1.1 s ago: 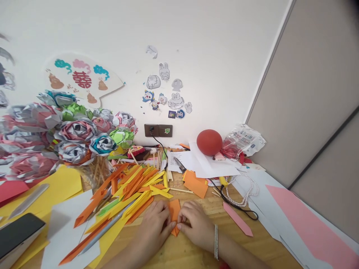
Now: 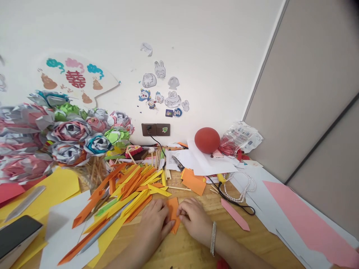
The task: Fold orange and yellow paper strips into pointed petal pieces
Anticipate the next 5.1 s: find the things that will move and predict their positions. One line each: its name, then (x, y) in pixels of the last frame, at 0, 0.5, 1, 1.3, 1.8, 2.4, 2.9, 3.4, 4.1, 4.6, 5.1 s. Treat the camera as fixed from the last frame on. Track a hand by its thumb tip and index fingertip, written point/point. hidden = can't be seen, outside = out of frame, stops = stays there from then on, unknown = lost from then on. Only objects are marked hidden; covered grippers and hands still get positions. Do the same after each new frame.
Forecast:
left hand: (171, 220)/(169, 224) (160, 206)/(162, 207) (172, 230)/(181, 224) (172, 223)/(177, 222) (172, 226)/(173, 234) (172, 220)/(170, 225) (174, 220)/(171, 223) (175, 220)/(170, 223) (175, 219)/(170, 222) (165, 209)/(173, 208) (166, 213)/(171, 218)
right hand: (182, 217)/(179, 217) (174, 232)/(177, 215) (185, 211)/(182, 204) (175, 219)/(177, 221) (179, 226)/(179, 225) (179, 221)/(182, 220) (177, 225)/(181, 217) (176, 225)/(180, 219) (181, 218)/(182, 208) (180, 233)/(179, 209) (184, 220)/(182, 206)

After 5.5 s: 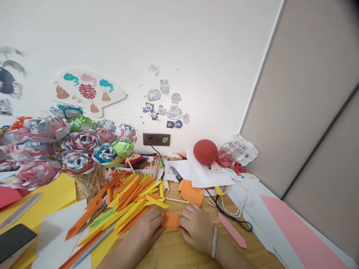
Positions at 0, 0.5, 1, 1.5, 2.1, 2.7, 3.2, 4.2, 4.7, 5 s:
orange paper strip folded into a narrow petal: (171, 220) (171, 220) (171, 219) (171, 219) (178, 228) (173, 221) stops
left hand: (163, 225)/(163, 232) (162, 222)/(163, 227) (160, 223)/(159, 229) (162, 224)/(161, 229) (174, 251)/(177, 244) (157, 228)/(162, 229) (161, 225)/(166, 233) (164, 219)/(164, 225) (164, 219)/(163, 224) (163, 220)/(165, 221)
right hand: (180, 227)/(180, 229) (180, 224)/(180, 227) (178, 228)/(169, 230) (184, 230)/(178, 236) (190, 220)/(178, 219) (181, 221)/(178, 220) (179, 224)/(178, 227) (178, 218)/(180, 221) (178, 221)/(180, 221) (180, 218)/(181, 221)

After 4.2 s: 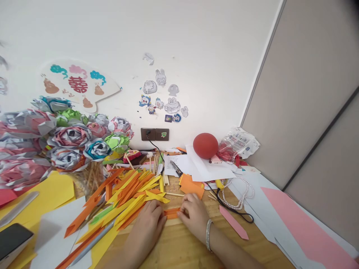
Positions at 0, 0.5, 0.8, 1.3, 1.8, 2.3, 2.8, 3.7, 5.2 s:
orange paper strip folded into a narrow petal: (172, 213) (172, 213) (172, 213) (170, 213) (169, 211) (170, 220) (170, 232) (168, 223) (172, 220)
left hand: (164, 214)/(165, 219) (165, 213)/(164, 219) (163, 215)/(165, 216) (158, 232)/(168, 221) (153, 228)/(163, 219) (167, 223)/(168, 226) (168, 224)/(164, 232) (171, 225)/(169, 229) (167, 220)/(159, 233)
right hand: (179, 212)/(181, 215) (179, 215)/(181, 215) (181, 212)/(182, 215) (181, 213)/(178, 213) (186, 215)/(176, 216) (174, 223)/(168, 221) (174, 224)/(174, 222) (175, 223)/(170, 226) (177, 217)/(177, 223)

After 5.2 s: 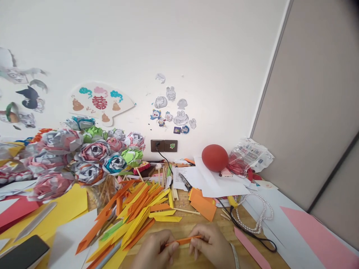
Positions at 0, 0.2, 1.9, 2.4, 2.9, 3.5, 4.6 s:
orange paper strip folded into a narrow petal: (183, 241) (185, 237) (182, 258) (184, 251) (183, 244) (184, 233) hidden
right hand: (189, 238)/(189, 245) (192, 235)/(190, 241) (182, 256)/(186, 262) (189, 251)/(191, 257) (192, 241)/(195, 248) (195, 228)/(197, 237) (210, 218)/(204, 214)

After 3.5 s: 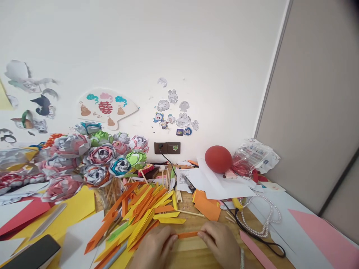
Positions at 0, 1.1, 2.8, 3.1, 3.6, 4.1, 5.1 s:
orange paper strip with folded corners: (207, 205) (206, 206) (192, 242) (192, 241) (192, 241) stops
left hand: (174, 234)/(174, 245) (152, 222)/(152, 223) outside/(195, 257) outside/(196, 254) outside/(194, 255) outside/(194, 254) unknown
right hand: (199, 230)/(201, 239) (215, 220)/(208, 216) (196, 244)/(193, 241) (195, 243)/(196, 238) (194, 243)/(196, 240) (194, 244)/(197, 238) (196, 250)/(199, 236)

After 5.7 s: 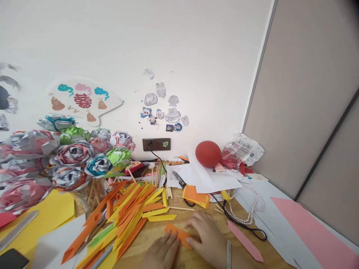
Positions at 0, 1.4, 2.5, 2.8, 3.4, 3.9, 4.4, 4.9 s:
left hand: (178, 259)/(178, 237) (175, 250)/(174, 261) (177, 246)/(175, 254) (177, 247)/(175, 253) (177, 247)/(175, 254) (171, 244)/(165, 249) (173, 264)/(184, 260) (164, 251)/(182, 245)
right hand: (188, 241)/(186, 233) (188, 245)/(178, 261) (183, 247)/(184, 247) (184, 246)/(184, 246) (189, 238)/(187, 236) (179, 261)/(184, 244) (195, 231)/(192, 221) (179, 257)/(179, 252)

